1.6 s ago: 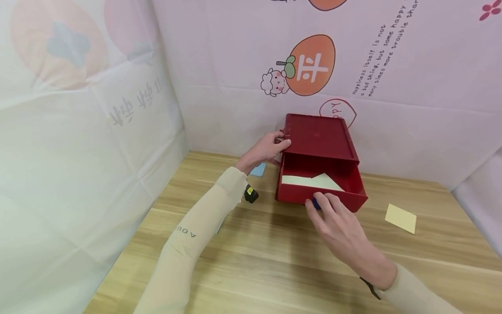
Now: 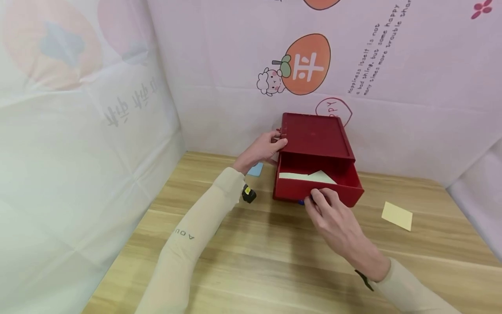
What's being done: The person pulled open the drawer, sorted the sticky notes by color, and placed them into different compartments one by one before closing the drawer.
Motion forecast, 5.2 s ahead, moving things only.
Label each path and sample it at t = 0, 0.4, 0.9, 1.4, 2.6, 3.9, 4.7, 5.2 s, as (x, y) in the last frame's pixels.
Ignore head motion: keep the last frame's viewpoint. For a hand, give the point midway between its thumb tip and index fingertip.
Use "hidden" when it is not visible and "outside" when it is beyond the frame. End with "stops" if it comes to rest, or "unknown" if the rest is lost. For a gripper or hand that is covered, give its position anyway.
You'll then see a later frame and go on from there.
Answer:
red drawer with blue knob: (318, 182) (318, 180) (317, 177) (316, 174) (315, 166) stops
right hand: (315, 202) (317, 198) (317, 192) (316, 187) (314, 176) (311, 184) (306, 192) (308, 192)

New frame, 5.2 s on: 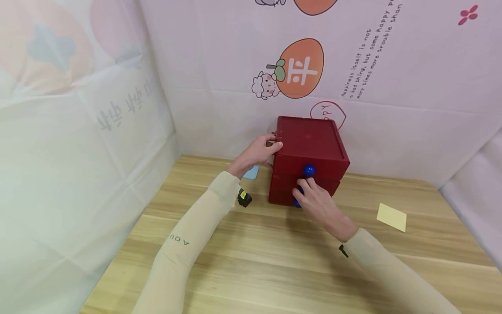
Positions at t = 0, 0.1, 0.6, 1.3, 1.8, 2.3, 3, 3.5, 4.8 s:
red drawer with blue knob: (304, 187) (304, 186) (305, 187) (305, 189) (305, 192) (305, 196) (306, 204) stops
right hand: (303, 194) (304, 194) (304, 194) (303, 199) (304, 204) (304, 211) (303, 228) (306, 233) (344, 195)

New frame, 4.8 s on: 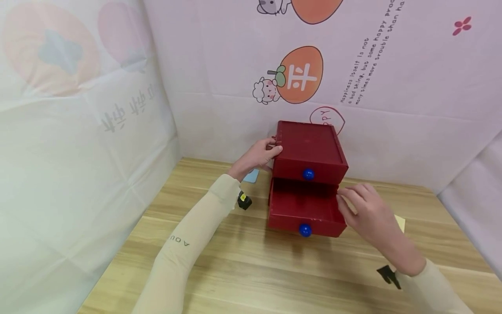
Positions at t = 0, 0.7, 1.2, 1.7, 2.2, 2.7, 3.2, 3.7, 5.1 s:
yellow sticky note: (400, 222) (400, 222) (400, 222) (400, 222) (389, 223) (388, 223) (388, 222) (388, 223) hidden
right hand: (342, 198) (372, 184) (381, 189) (389, 200) (395, 211) stops

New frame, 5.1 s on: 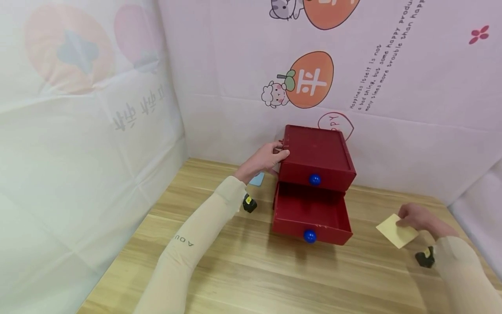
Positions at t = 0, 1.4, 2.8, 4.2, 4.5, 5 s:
yellow sticky note: hidden (402, 204) (343, 200) (329, 218) (327, 219) (323, 220)

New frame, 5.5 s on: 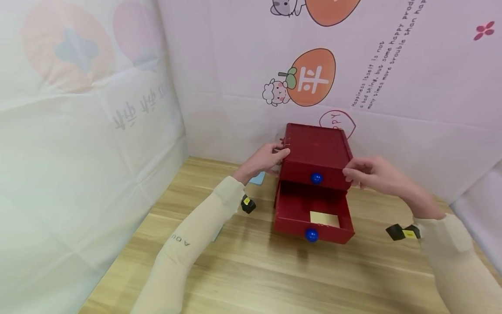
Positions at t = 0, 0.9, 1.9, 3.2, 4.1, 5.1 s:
yellow sticky note: hidden (224, 205) (224, 205) (223, 204) (235, 190) (272, 181)
left hand: (292, 150) (253, 179) (232, 198) (226, 195) (239, 180) (272, 171)
right hand: (349, 177) (359, 153) (352, 152) stops

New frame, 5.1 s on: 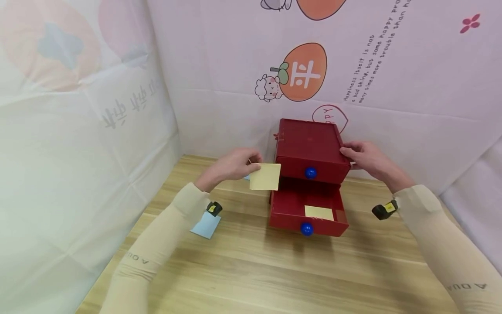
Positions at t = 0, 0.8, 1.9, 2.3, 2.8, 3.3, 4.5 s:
yellow sticky note: (265, 177) (296, 195) (291, 206) stops
left hand: (265, 167) (298, 185) (293, 199) (295, 194) (305, 208) (317, 236) (317, 243)

